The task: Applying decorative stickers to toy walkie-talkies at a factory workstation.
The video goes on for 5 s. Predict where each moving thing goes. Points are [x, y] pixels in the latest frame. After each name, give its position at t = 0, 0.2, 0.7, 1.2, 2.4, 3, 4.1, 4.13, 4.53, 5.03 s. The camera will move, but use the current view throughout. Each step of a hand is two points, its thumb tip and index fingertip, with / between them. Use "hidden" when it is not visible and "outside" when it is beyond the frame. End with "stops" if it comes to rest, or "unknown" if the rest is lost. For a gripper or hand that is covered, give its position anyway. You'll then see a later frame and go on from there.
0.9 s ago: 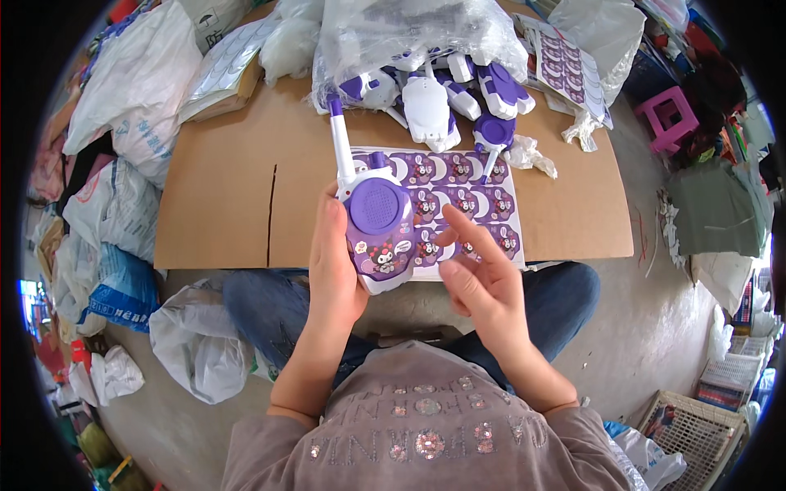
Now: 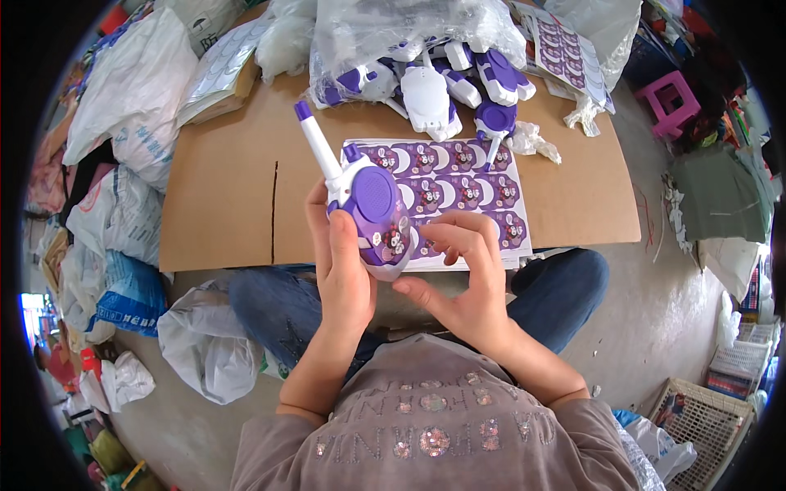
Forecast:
purple and white toy walkie-talkie: [373, 218] [377, 223] [383, 230] [381, 226] [333, 246] [333, 267] [410, 230] [411, 230] [415, 241] [415, 242]
purple cartoon character sticker: [391, 241] [393, 245] [397, 246] [400, 233] [463, 142] [407, 187] [427, 258] [426, 257] [421, 263] [419, 264]
left hand: [328, 211]/[339, 177] [337, 209]/[350, 179] [336, 208]/[357, 182] [346, 201]/[353, 177] [268, 210]/[347, 181] [251, 222]/[360, 184] [415, 295]/[386, 180] [415, 293]/[385, 180] [406, 304]/[387, 182] [408, 302]/[392, 183]
right hand: [396, 288]/[424, 228] [397, 277]/[411, 238] [408, 260]/[412, 248] [414, 250]/[417, 240] [491, 169]/[498, 146] [476, 190]/[481, 167] [464, 250]/[470, 237] [462, 250]/[469, 237] [452, 257]/[465, 244] [450, 264]/[464, 249]

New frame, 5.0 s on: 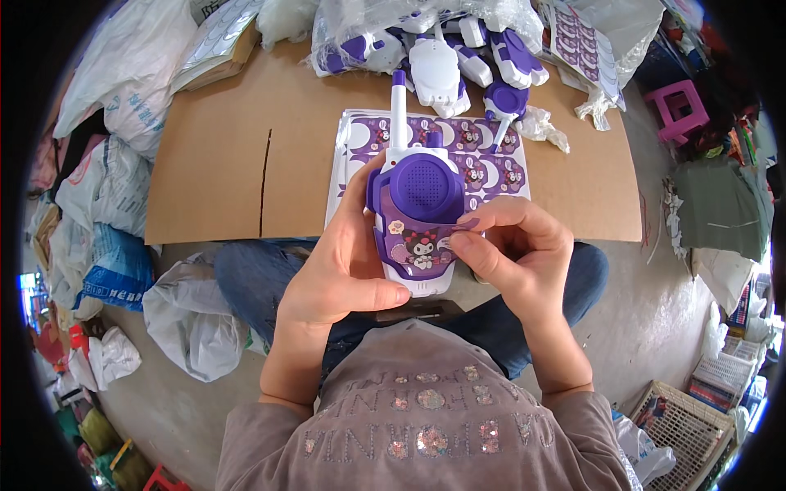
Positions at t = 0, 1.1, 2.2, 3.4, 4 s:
purple and white toy walkie-talkie: [418, 221] [415, 217] [415, 216] [403, 199] [416, 218]
purple cartoon character sticker: [420, 245] [416, 246] [416, 243] [408, 232] [415, 247]
left hand: [407, 287]/[395, 155] [409, 288]/[398, 158] [416, 279]/[390, 153] [403, 259]/[376, 139] [382, 214]/[386, 174]
right hand: [454, 247]/[470, 232] [450, 246]/[466, 233] [449, 244]/[464, 232] [432, 244]/[475, 149] [456, 217]/[445, 159]

